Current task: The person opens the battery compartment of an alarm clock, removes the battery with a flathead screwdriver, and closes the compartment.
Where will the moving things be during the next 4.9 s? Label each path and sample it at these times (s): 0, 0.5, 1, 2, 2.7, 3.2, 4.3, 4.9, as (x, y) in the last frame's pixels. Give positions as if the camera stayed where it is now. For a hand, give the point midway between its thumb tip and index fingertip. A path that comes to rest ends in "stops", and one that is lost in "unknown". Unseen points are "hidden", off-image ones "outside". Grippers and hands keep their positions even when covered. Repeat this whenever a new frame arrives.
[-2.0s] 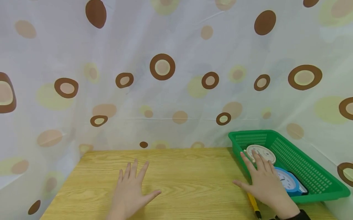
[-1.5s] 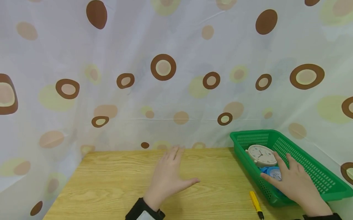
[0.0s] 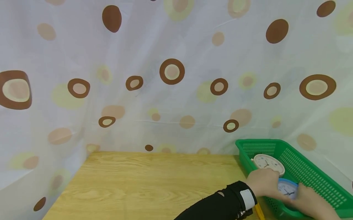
blue alarm clock: (285, 190) (286, 186) (287, 181) (265, 166) (242, 167) (216, 174) (191, 192) (190, 196)

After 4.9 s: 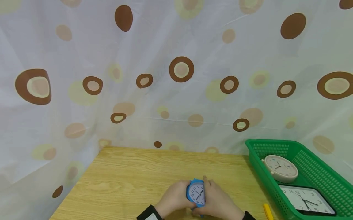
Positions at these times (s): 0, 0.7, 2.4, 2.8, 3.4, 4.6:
blue alarm clock: (197, 193) (199, 195) (217, 195) (209, 191) (203, 190) (200, 201)
blue battery cover: hidden hidden hidden hidden (201, 196) (199, 207)
left hand: (199, 193) (216, 194) (219, 187) (215, 183) (203, 186) (198, 204)
right hand: (201, 190) (212, 202) (215, 193) (212, 187) (216, 179) (210, 184)

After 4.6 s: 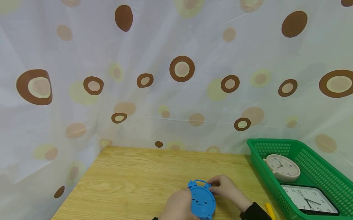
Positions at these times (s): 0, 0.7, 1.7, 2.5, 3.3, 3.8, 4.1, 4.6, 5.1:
blue battery cover: (201, 207) (201, 207) (200, 207) (200, 207) (200, 207) (200, 207) (202, 195) (217, 190) (231, 197)
right hand: (211, 183) (211, 183) (202, 205) (203, 200) (201, 203) (201, 202) (202, 194) (216, 184) (232, 191)

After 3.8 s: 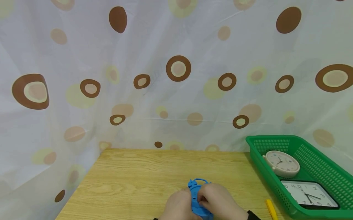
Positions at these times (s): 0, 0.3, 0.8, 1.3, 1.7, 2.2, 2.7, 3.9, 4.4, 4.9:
blue battery cover: (201, 206) (202, 193) (217, 188) (232, 195) (240, 208) (243, 210) stops
left hand: (200, 205) (200, 205) (200, 206) (200, 206) (201, 203) (200, 198) stops
right hand: (202, 201) (202, 192) (217, 183) (232, 189) (241, 198) stops

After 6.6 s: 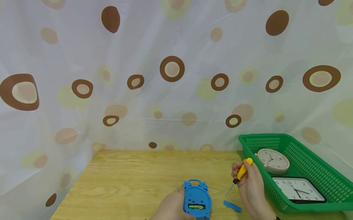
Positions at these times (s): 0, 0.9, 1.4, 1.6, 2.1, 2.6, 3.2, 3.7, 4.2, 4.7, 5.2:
yellow-handled screwdriver: (240, 174) (233, 181) (223, 188) (220, 189) (214, 188) (208, 183) (218, 188) (219, 189) (219, 188) (216, 185) (205, 185)
right hand: (245, 157) (242, 166) (234, 173) (231, 174) (220, 173) (213, 173) (227, 173) (229, 174) (229, 173) (226, 169) (216, 167)

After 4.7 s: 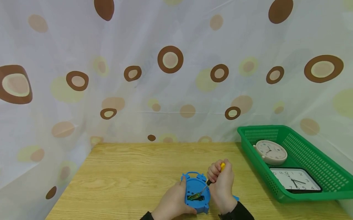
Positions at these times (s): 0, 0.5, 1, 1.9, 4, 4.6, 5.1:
yellow-handled screwdriver: (214, 176) (204, 176) (201, 179) (203, 178) hidden (253, 200) (253, 201)
right hand: (225, 160) (214, 159) (210, 162) (212, 161) unknown

